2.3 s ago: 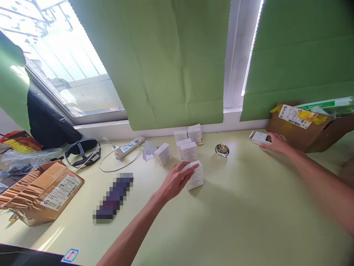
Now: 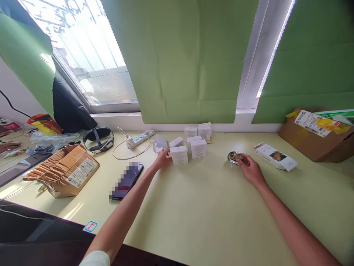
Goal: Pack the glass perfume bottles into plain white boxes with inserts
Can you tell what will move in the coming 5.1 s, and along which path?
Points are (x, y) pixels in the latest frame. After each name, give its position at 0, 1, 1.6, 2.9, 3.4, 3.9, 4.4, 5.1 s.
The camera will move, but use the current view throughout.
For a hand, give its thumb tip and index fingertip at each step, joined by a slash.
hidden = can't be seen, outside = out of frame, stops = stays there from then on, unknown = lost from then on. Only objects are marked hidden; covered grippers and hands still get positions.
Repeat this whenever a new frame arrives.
round glass perfume bottle: (235, 158) (229, 164) (226, 167) stops
left hand: (174, 157)/(174, 154) (170, 141)/(171, 140) (226, 161)/(228, 160) (226, 163)/(228, 161) (226, 169)/(225, 159) stops
right hand: (237, 159)/(238, 154) (232, 165)/(232, 160) (227, 170)/(225, 163) (228, 171)/(227, 158) (229, 170)/(225, 160) stops

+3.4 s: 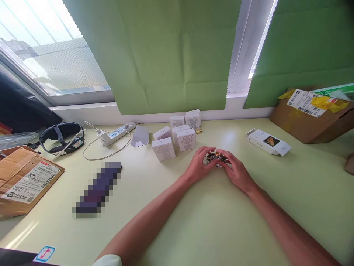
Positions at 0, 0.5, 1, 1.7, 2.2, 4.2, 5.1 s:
gold bottle cap: (199, 132) (199, 132) (199, 132) (199, 132) (199, 132) hidden (211, 149)

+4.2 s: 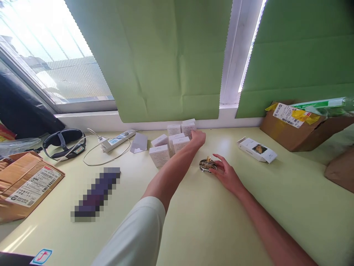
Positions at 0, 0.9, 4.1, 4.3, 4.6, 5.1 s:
round glass perfume bottle: (207, 166) (207, 167) (208, 157) stops
gold bottle cap: hidden (203, 156) (210, 149) stops
white folded cardboard insert: (139, 143) (139, 143) (215, 116) (252, 141) (254, 144) (289, 136)

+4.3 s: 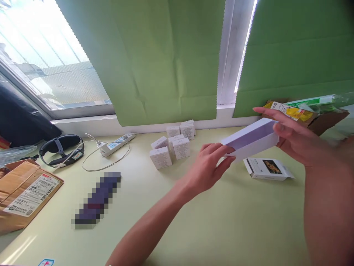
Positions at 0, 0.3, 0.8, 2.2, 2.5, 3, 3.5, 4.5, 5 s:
white carton with flower picture: (268, 168) (268, 168) (268, 168) (236, 179) (236, 177) (235, 176) (233, 176) (232, 179) (231, 194)
white folded cardboard insert: (250, 139) (253, 142) (286, 133) (248, 156) (246, 153) (246, 153) (243, 153) (238, 156) (229, 165)
left hand: (232, 157)/(235, 154) (233, 157)/(234, 147) (206, 167)/(211, 148) (227, 196)/(218, 168) (229, 195)/(219, 170) (227, 193)/(221, 170) (226, 192)/(218, 173) (228, 196)/(218, 170) (231, 221)/(226, 186)
right hand: (276, 126)/(255, 113) (262, 146)/(257, 118) (281, 135)/(296, 117) (253, 156)/(250, 152) (252, 153)/(252, 151) (252, 153)/(253, 150) (249, 154)/(251, 149) (245, 156)/(246, 149) (236, 161)/(232, 154)

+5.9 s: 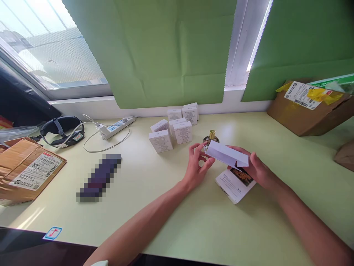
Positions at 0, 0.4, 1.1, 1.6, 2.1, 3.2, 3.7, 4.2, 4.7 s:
white carton with flower picture: (236, 183) (236, 183) (242, 181) (232, 166) (218, 152) (225, 170) (211, 157) stops
white folded cardboard insert: (227, 154) (223, 158) (258, 142) (260, 137) (256, 121) (211, 128) (217, 122) (225, 128) (217, 134)
left hand: (213, 159)/(208, 144) (214, 161)/(208, 141) (236, 199)/(240, 178) (231, 182)/(222, 156) (201, 152)/(212, 151) (215, 163)/(211, 143) (206, 157)/(208, 146) (206, 159)/(208, 147) (208, 158)/(205, 143)
right hand: (248, 151)/(226, 147) (232, 172)/(227, 145) (267, 139)/(261, 138) (270, 138)/(264, 136) (266, 125)/(255, 115) (222, 135)/(218, 129) (226, 130)/(226, 128) (234, 135)/(227, 127) (229, 142)/(226, 135)

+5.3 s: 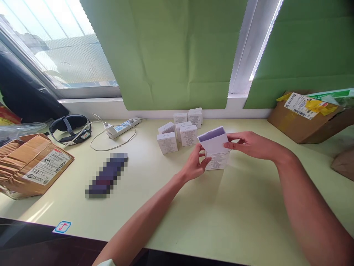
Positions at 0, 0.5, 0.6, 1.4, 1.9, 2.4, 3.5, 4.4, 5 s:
white carton with flower picture: (217, 160) (217, 158) (217, 159) (216, 158) (214, 157) (214, 158) (215, 158) (212, 162) (210, 162)
white folded cardboard insert: (214, 140) (214, 141) (214, 140) (212, 139) (211, 139) (211, 139) (216, 145) (212, 150) (209, 152)
left hand: (214, 159)/(211, 145) (212, 157)/(209, 144) (212, 158)/(209, 145) (212, 157)/(208, 144) (209, 154)/(206, 144) (208, 153)/(205, 144) (210, 157)/(208, 142) (210, 154)/(206, 142) (209, 155)/(204, 141)
right hand: (225, 147)/(218, 143) (225, 145)/(218, 139) (226, 144)/(218, 139) (224, 142)/(220, 137) (223, 143)/(218, 136) (224, 145)/(216, 131) (226, 143)/(219, 143) (217, 146)/(218, 153) (215, 149)/(214, 155)

